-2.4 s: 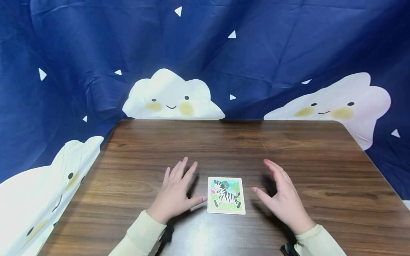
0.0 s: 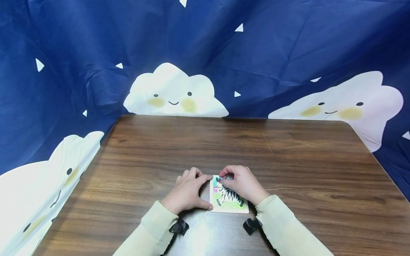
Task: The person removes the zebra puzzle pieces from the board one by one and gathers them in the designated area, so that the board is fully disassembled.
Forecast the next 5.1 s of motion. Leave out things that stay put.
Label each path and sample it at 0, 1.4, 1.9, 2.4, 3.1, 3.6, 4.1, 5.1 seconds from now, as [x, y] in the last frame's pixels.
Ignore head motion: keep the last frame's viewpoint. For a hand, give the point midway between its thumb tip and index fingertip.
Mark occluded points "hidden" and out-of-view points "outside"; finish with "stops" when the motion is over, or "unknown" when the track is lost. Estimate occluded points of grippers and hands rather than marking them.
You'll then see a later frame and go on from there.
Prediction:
turquoise zebra-head corner puzzle piece: [218, 182] [232, 177] [241, 172] [257, 167] [270, 158] [273, 151] stops
right hand: [224, 179] [239, 173] [248, 169] [264, 163] [277, 154] [280, 149] [280, 147] [277, 143]

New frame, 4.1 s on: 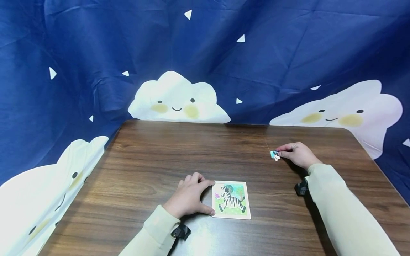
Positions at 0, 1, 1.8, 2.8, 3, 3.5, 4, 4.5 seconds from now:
right hand: [281, 152] [278, 148] [241, 164] [228, 188] [228, 189] [230, 189] [234, 187] [234, 185]

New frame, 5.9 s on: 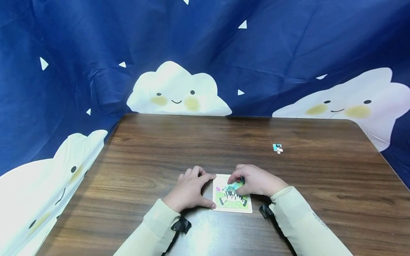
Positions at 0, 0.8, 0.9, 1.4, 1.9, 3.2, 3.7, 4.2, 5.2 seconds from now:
teal zebra-mane edge puzzle piece: [233, 187] [235, 182] [237, 181] [247, 168] [259, 158] [278, 152] [288, 151] [298, 151] [306, 149]
right hand: [238, 189] [241, 181] [242, 179] [254, 167] [267, 159] [285, 152] [295, 152] [305, 151] [311, 147]

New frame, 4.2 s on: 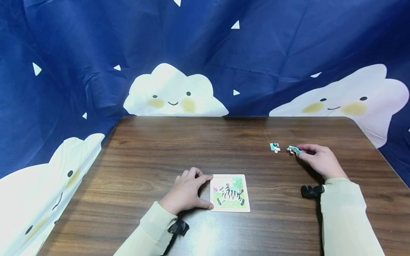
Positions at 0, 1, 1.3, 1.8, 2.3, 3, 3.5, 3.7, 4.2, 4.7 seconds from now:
teal zebra-mane edge puzzle piece: [294, 150] [302, 147] stops
right hand: [302, 150] [308, 146] [308, 146] [308, 145] [309, 147] [300, 142] [275, 149] [267, 152] [253, 165] [240, 181]

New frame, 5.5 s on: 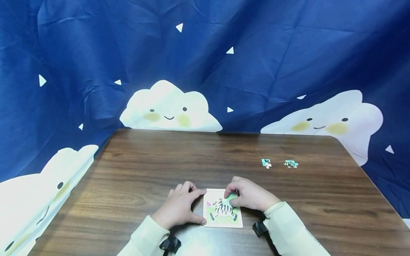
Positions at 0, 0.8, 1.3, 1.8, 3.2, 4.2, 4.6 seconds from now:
green and blue corner puzzle piece: [231, 197] [232, 197] [232, 196] [232, 193] [250, 176] [273, 171] [287, 170]
right hand: [233, 200] [235, 197] [235, 197] [235, 192] [256, 174] [279, 168] [293, 167]

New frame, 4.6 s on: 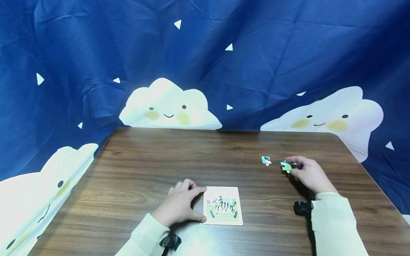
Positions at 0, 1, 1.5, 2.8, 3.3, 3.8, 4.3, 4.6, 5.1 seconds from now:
green and blue corner puzzle piece: [286, 167] [307, 168] [313, 164] stops
right hand: [293, 165] [315, 166] [319, 162] [321, 158] [318, 161] [315, 165] [305, 158] [286, 158] [261, 163]

